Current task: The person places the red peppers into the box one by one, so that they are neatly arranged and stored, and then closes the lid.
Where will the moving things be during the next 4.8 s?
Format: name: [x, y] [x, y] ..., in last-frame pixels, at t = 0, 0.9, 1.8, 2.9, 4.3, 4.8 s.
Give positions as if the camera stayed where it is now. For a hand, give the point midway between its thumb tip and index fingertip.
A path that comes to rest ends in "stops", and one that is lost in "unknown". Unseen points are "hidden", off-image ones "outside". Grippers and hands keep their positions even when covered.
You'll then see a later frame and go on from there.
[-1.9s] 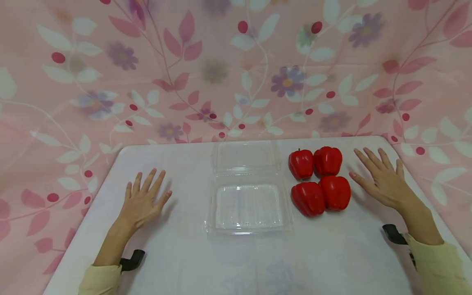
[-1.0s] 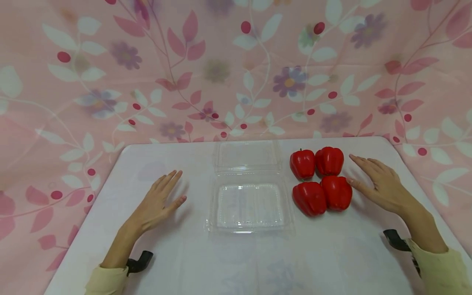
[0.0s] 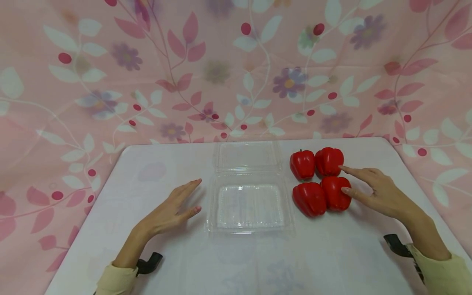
right hand: [343, 182] [339, 188] [340, 189] [342, 190] [349, 195] [350, 195]

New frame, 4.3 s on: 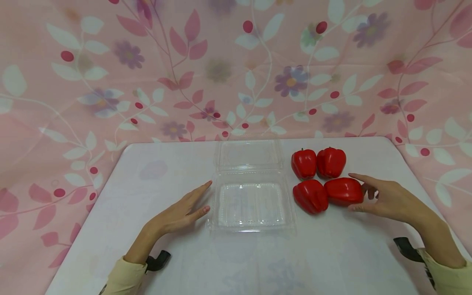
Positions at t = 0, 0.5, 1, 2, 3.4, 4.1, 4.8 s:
red bell pepper: [344, 191] [345, 191] [348, 189] [328, 181] [281, 189] [263, 197] [248, 204]
right hand: [351, 194] [351, 195] [356, 193] [335, 185] [287, 192] [267, 200] [252, 207]

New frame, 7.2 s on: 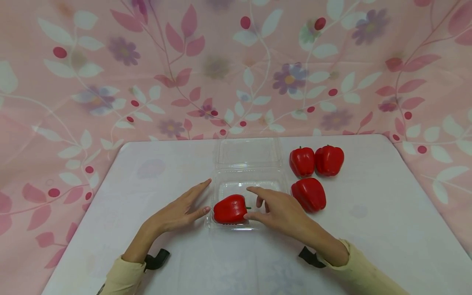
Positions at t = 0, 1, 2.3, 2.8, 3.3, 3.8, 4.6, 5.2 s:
right hand: [246, 206] [277, 193] [302, 193] [307, 192] [309, 192] [310, 192] [319, 194] [326, 197]

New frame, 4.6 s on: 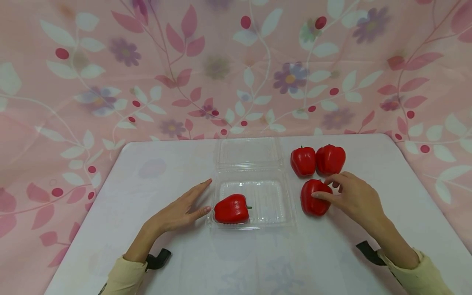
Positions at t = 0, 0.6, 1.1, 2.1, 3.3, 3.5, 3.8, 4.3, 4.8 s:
red bell pepper: [316, 197] [316, 197] [317, 197] [317, 197] [320, 193] [320, 191] [320, 188] [315, 184] [305, 183]
right hand: [320, 194] [327, 196] [329, 196] [322, 196] [324, 196] [326, 193] [326, 191] [321, 187] [312, 185]

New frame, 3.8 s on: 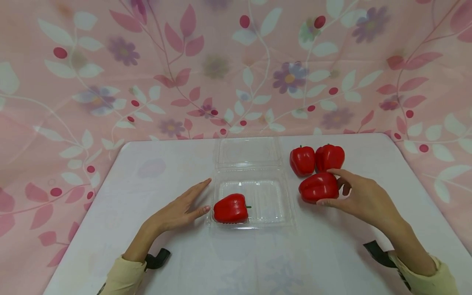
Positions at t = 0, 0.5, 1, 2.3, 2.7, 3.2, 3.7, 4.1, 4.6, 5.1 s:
red bell pepper: [319, 188] [314, 184] [304, 183] [275, 193] [271, 197] [268, 200] [267, 202] stops
right hand: [326, 190] [320, 186] [311, 184] [280, 195] [275, 199] [271, 202] [271, 204] [272, 206] [272, 206] [277, 199]

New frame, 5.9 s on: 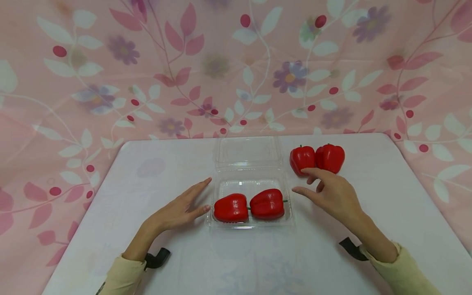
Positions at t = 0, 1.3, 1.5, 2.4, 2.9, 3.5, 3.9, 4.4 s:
right hand: [298, 186] [328, 162] [328, 160] [329, 158] [329, 158] [331, 160] [334, 160] [336, 160]

